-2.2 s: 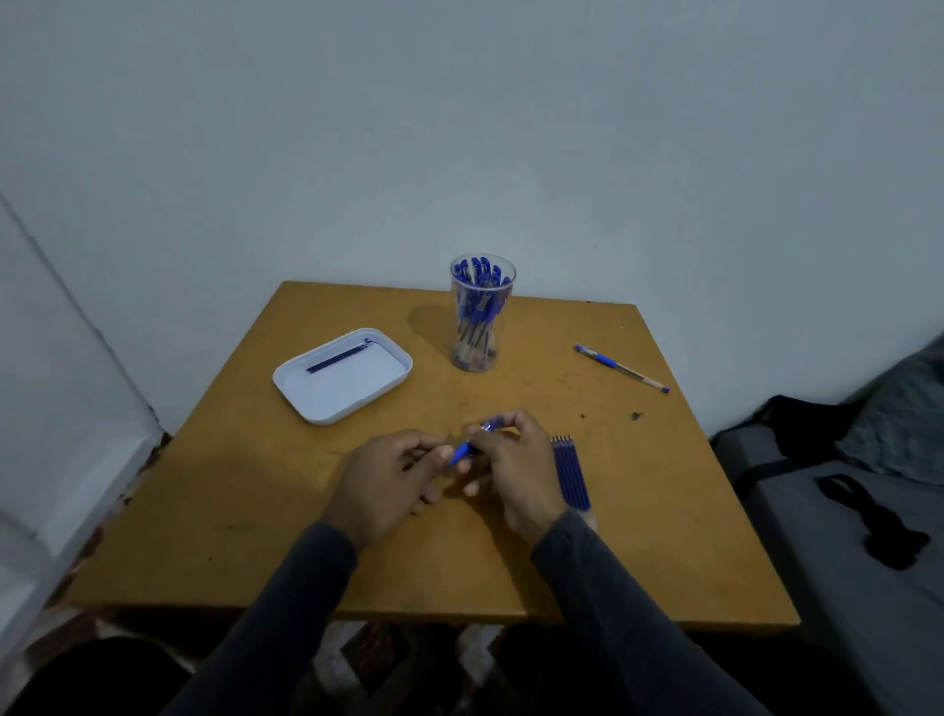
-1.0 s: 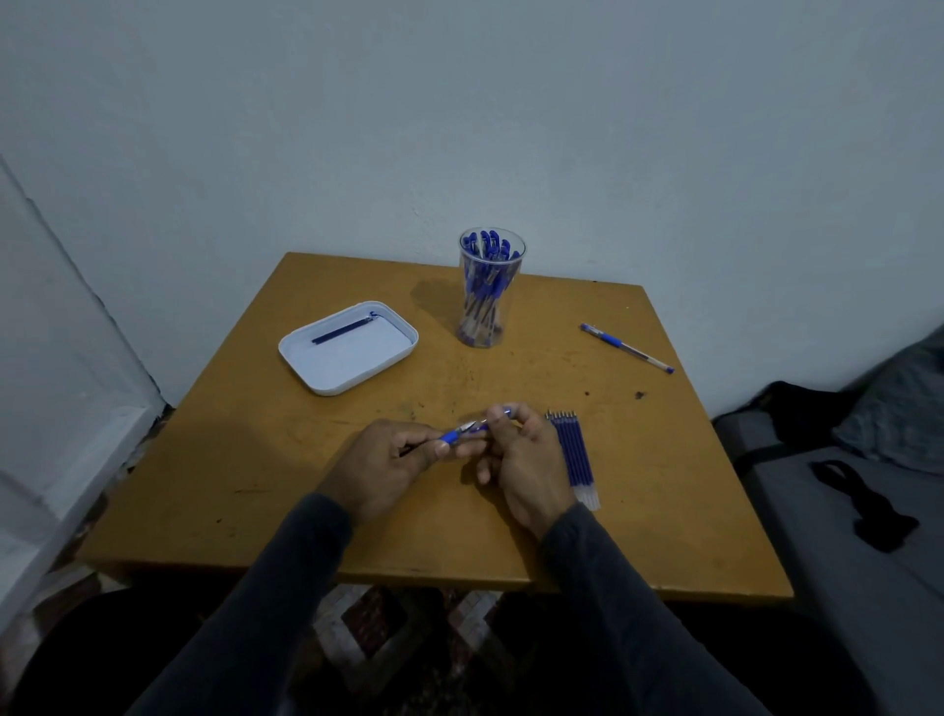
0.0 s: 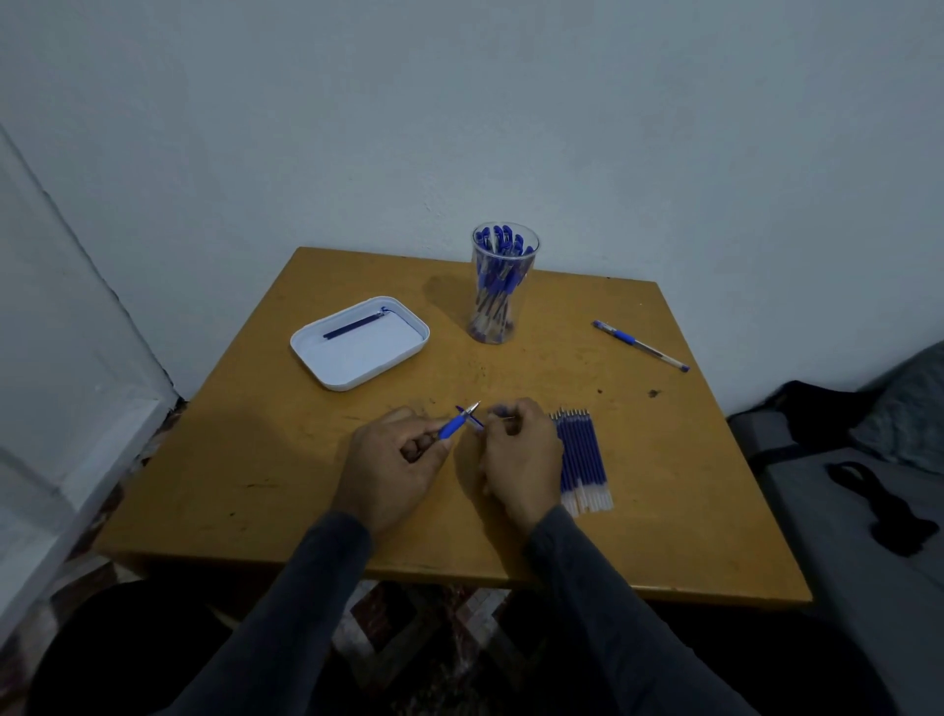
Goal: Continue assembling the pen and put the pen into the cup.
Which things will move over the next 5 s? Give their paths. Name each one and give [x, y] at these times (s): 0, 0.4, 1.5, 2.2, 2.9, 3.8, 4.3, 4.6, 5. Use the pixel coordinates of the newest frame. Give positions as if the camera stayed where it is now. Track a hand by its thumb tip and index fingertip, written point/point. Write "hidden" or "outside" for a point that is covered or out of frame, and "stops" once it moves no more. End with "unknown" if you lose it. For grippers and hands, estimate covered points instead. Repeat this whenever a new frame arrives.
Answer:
clear pen with blue grip: [434, 440] [437, 444] [437, 441] [434, 437] [425, 415] [439, 420] stops
small metal pen tip: [472, 407] [483, 425] [479, 419] [497, 404] hidden [465, 446] stops
blue ink refill: hidden hidden hidden [478, 415] [459, 380] [550, 379] [525, 458] [527, 454] hidden
left hand: [446, 441]/[454, 413] [456, 444]/[460, 412] [448, 438]/[455, 421] [446, 432]/[453, 419] [429, 412]/[436, 390] [441, 420]/[451, 397] stops
right hand: [491, 411]/[487, 411] [481, 407]/[485, 431] [481, 415]/[479, 416] [496, 407]/[490, 404] [472, 409]/[468, 408] [583, 353]/[567, 361] [523, 420]/[520, 409] [510, 440]/[514, 422] [525, 444]/[528, 423]

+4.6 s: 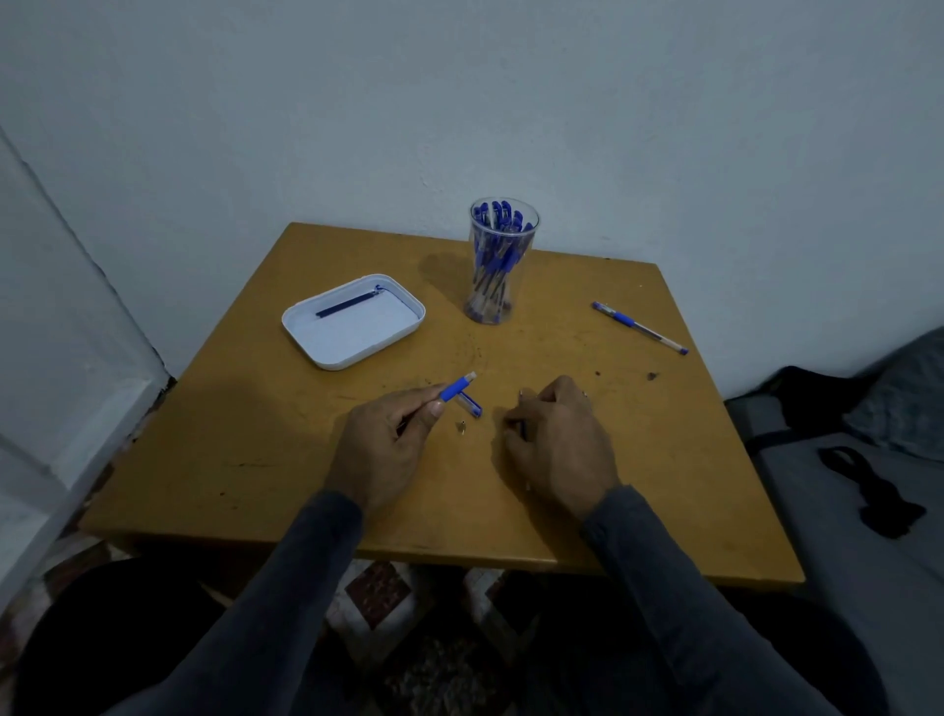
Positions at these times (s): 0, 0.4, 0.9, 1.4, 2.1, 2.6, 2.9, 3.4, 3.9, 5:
clear pen with blue grip: [434, 402] [434, 402] [427, 392] [253, 343] [238, 344] [272, 348] [359, 373] [438, 402] [438, 412] [438, 417]
blue ink refill: [524, 435] hidden hidden hidden hidden hidden [537, 454] [537, 454] [537, 454] hidden
second blue ink refill: [348, 303] [348, 303] [348, 303] [348, 303] [330, 313] [339, 308] [436, 313] [541, 342] [536, 355] [543, 366]
left hand: [437, 401]/[443, 379] [436, 402]/[442, 379] [429, 389]/[441, 373] [252, 338]/[264, 344] [237, 341]/[245, 345] [275, 343]/[285, 343] [363, 372]/[371, 370] [442, 403]/[453, 396] [445, 410]/[455, 405] [446, 412]/[458, 406]
right hand: [506, 421]/[510, 403] [522, 425]/[525, 405] [508, 404]/[511, 391] [361, 303]/[345, 297] [331, 308]/[329, 307] [355, 295]/[341, 308] [429, 334]/[425, 328] [527, 346]/[514, 354] [525, 356]/[514, 363] [528, 367]/[516, 370]

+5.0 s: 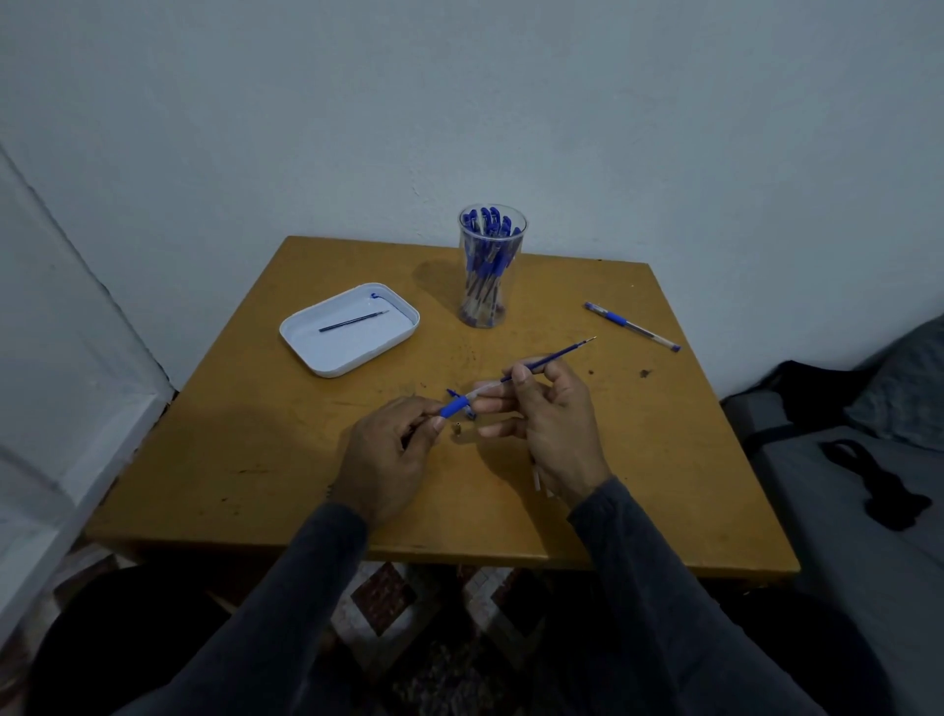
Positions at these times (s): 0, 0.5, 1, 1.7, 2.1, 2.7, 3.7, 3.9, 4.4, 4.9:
clear pen with blue grip: [432, 419] [433, 417] [428, 413] [430, 418] [431, 421] [433, 421] [407, 400] [418, 407] [432, 414] [437, 420]
blue pen cap: [463, 404] [463, 404] [463, 404] [463, 404] [463, 404] [463, 404] [458, 393] [482, 369] [475, 383] [475, 391]
small metal pen tip: [456, 430] [456, 430] [457, 426] [489, 382] [473, 398] [476, 398] [440, 361] [460, 376] hidden hidden
second blue ink refill: [534, 366] [485, 387] [466, 386] [473, 389] hidden hidden hidden hidden hidden hidden
left hand: [440, 414]/[452, 408] [442, 414]/[452, 407] [432, 410]/[441, 400] [437, 416]/[445, 404] [439, 418]/[450, 404] [439, 418]/[450, 405] [410, 400]/[412, 385] [425, 408]/[430, 390] [433, 415]/[438, 391] [434, 421]/[444, 403]
right hand: [519, 367]/[507, 371] [484, 370]/[481, 367] [452, 423]/[452, 413] [497, 380]/[486, 380] [478, 378]/[482, 407] [476, 394]/[474, 399] [462, 393]/[464, 389] [485, 371]/[483, 366] [484, 384]/[476, 351] [479, 394]/[473, 376]

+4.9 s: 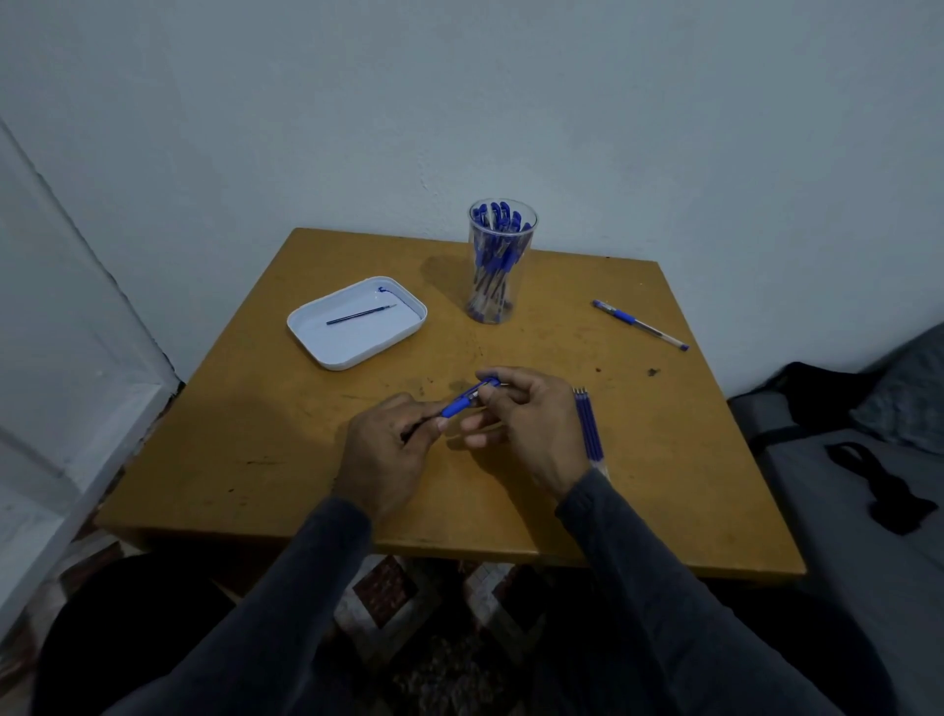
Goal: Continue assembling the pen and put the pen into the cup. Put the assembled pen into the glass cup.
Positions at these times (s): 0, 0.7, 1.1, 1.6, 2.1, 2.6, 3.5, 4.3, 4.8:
clear pen with blue grip: [444, 415] [525, 276] [534, 167] [493, 245] hidden hidden hidden hidden hidden
second clear pen with blue grip: [639, 323] [639, 323] [639, 323] [639, 323] [640, 322] [640, 317] [477, 396] [447, 417] [447, 420]
blue pen cap: [482, 387] [567, 244] [569, 127] hidden hidden hidden hidden hidden hidden
second blue pen cap: [603, 307] hidden hidden hidden [601, 306] [602, 304] [511, 344] [491, 396] [491, 402]
left hand: [440, 416]/[451, 398] [453, 390]/[444, 350] [497, 351]/[490, 328] [499, 352]/[495, 329] [497, 354]/[494, 334] [499, 353]/[496, 331] [465, 363]/[480, 396] [458, 412]/[471, 411] [454, 413]/[468, 411]
right hand: [487, 389]/[481, 372] [559, 258]/[569, 220] [567, 150]/[574, 115] [503, 197]/[503, 208] [607, 307]/[605, 300] [611, 307]/[612, 294] [498, 340]/[502, 350] [479, 391]/[472, 396] [488, 395]/[476, 401]

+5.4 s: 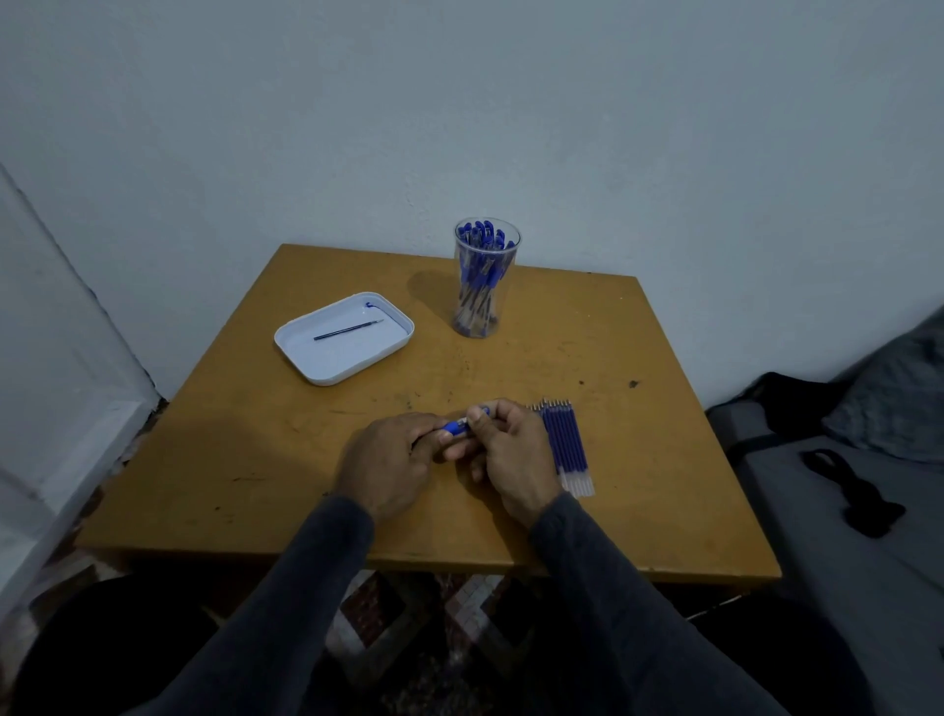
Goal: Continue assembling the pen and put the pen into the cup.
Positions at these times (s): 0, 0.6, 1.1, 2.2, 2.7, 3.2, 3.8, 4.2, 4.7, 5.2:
second clear pen with blue grip: [435, 434] [435, 434] [419, 428] [418, 433] [421, 431] [419, 432] [400, 412] [401, 411] [411, 421] [416, 428]
second blue pen cap: [481, 415] [483, 417] [488, 401] [449, 399] stops
second small metal pen tip: hidden hidden [459, 406] [461, 416] [467, 409] [467, 410] [448, 416] stops
fourth blue ink refill: hidden hidden hidden hidden hidden hidden [438, 381] [439, 382] [447, 396] [548, 408]
left hand: [442, 426]/[456, 424] [441, 427]/[455, 420] [435, 422]/[448, 413] [432, 431]/[438, 403] [430, 428]/[437, 412] [430, 425]/[438, 411] [408, 409]/[411, 390] [409, 410]/[411, 392] [425, 419]/[428, 406] [427, 424]/[426, 412]
right hand: [475, 409]/[463, 419] [476, 408]/[462, 421] [486, 391]/[474, 397] [451, 396]/[460, 426] [470, 411]/[457, 409] [466, 403]/[466, 408] [451, 409]/[451, 405] [450, 407]/[452, 399] [456, 386]/[448, 391] [577, 357]/[561, 370]

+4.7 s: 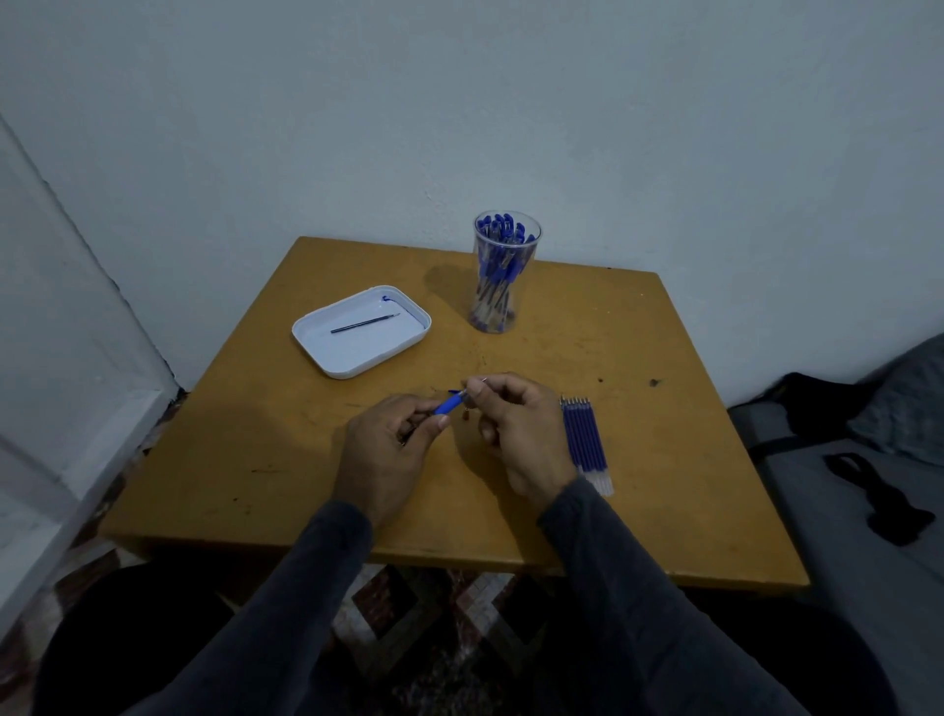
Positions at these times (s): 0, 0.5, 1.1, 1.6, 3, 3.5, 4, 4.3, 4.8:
second clear pen with blue grip: [429, 416] [432, 423] [432, 419] [432, 420] [254, 362] [301, 366] [452, 410] [461, 420] [460, 421]
third blue ink refill: [361, 323] [361, 323] [361, 323] [361, 323] [341, 326] [355, 334] [537, 356] [558, 365] [554, 366]
fourth blue ink refill: [465, 391] [567, 405] [600, 442] [600, 444] hidden hidden hidden hidden hidden
left hand: [442, 415]/[445, 402] [444, 419]/[443, 408] [445, 419]/[444, 406] [446, 418]/[443, 405] [259, 360]/[256, 347] [307, 364]/[304, 350] [458, 411]/[468, 393] [468, 422]/[475, 400] [466, 422]/[473, 404]
right hand: [474, 382]/[466, 386] [598, 354]/[581, 367] [616, 421]/[600, 434] [608, 414]/[598, 421] [347, 312]/[341, 314] [389, 325]/[360, 324] [528, 369]/[519, 369] [547, 365]/[543, 379] [545, 366]/[539, 377]

